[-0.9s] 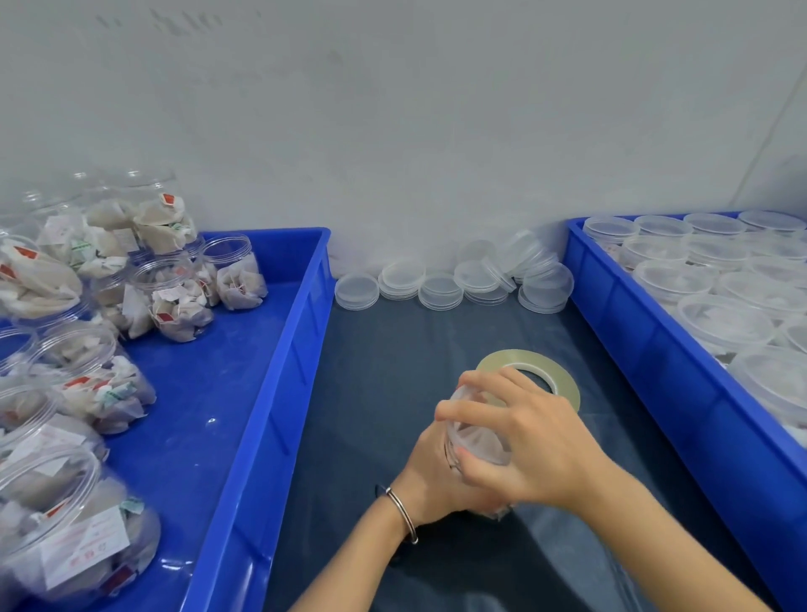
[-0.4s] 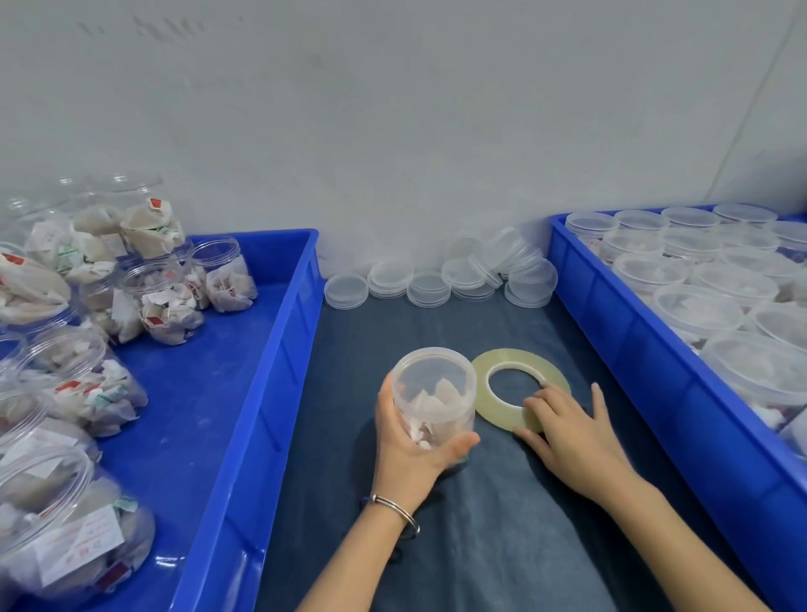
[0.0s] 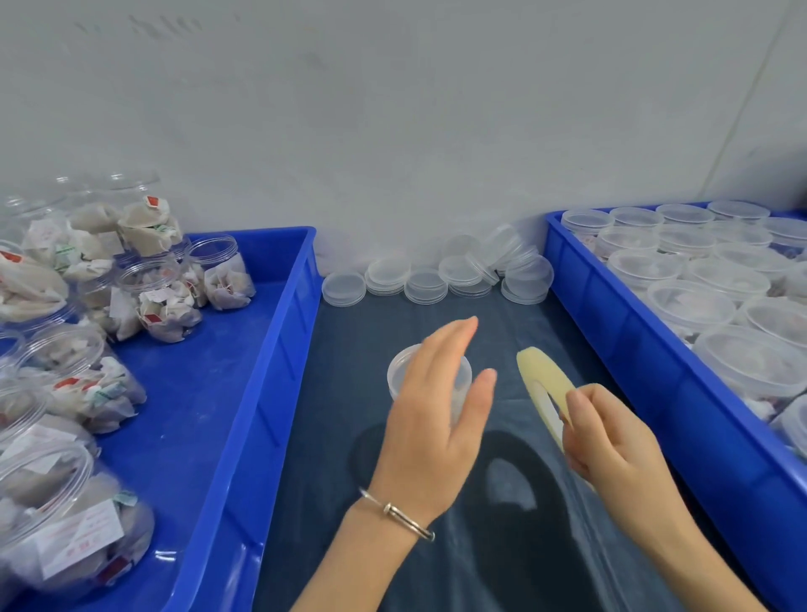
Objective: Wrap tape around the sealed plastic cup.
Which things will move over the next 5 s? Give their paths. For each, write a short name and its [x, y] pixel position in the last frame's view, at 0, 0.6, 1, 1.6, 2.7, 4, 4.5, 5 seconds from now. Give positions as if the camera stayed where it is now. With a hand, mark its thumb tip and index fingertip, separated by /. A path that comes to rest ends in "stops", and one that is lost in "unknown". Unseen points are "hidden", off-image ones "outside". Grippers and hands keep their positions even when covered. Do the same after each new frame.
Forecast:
roll of yellowish clear tape: [550, 401] [524, 422] [533, 422] [534, 421] [548, 375] [532, 388] stops
left hand: [491, 361]/[475, 313] [482, 384]/[479, 361] [475, 395]/[471, 388] [482, 396]/[469, 397] [405, 425]/[408, 435] [402, 417]/[398, 426] [400, 412]/[364, 401] [464, 447]/[421, 378]
right hand: [563, 384]/[568, 438] [502, 473]/[517, 456] [495, 466]/[521, 451] [517, 469]/[531, 455] [488, 404]/[472, 360] [477, 408]/[461, 375] [471, 403]/[460, 376] [474, 403]/[444, 360]

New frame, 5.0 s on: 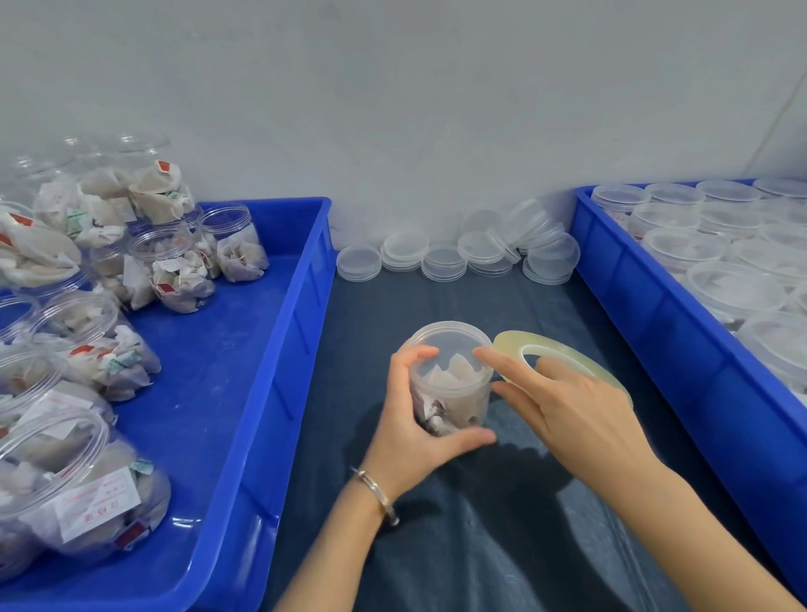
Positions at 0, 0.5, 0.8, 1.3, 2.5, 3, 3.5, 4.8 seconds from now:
clear lidded plastic cup with packets: [450, 379] [453, 380] [452, 378] [449, 372] [466, 390] [461, 388] [450, 384] [441, 363]
roll of yellowish clear tape: [561, 372] [569, 353] [561, 323] [512, 306] [541, 312] [528, 317] [516, 310] [509, 317]
left hand: [486, 431]/[443, 358] [484, 414]/[439, 353] [478, 415]/[436, 354] [454, 404]/[428, 329] [442, 391]/[508, 343] [499, 374]/[483, 317] [466, 371]/[485, 335] [488, 341]/[456, 320]
right hand: [501, 386]/[468, 340] [558, 387]/[573, 384] [550, 349]/[574, 352] [494, 332]/[518, 330] [529, 336]/[558, 333] [512, 342]/[540, 339] [494, 337]/[520, 332] [491, 334]/[510, 337]

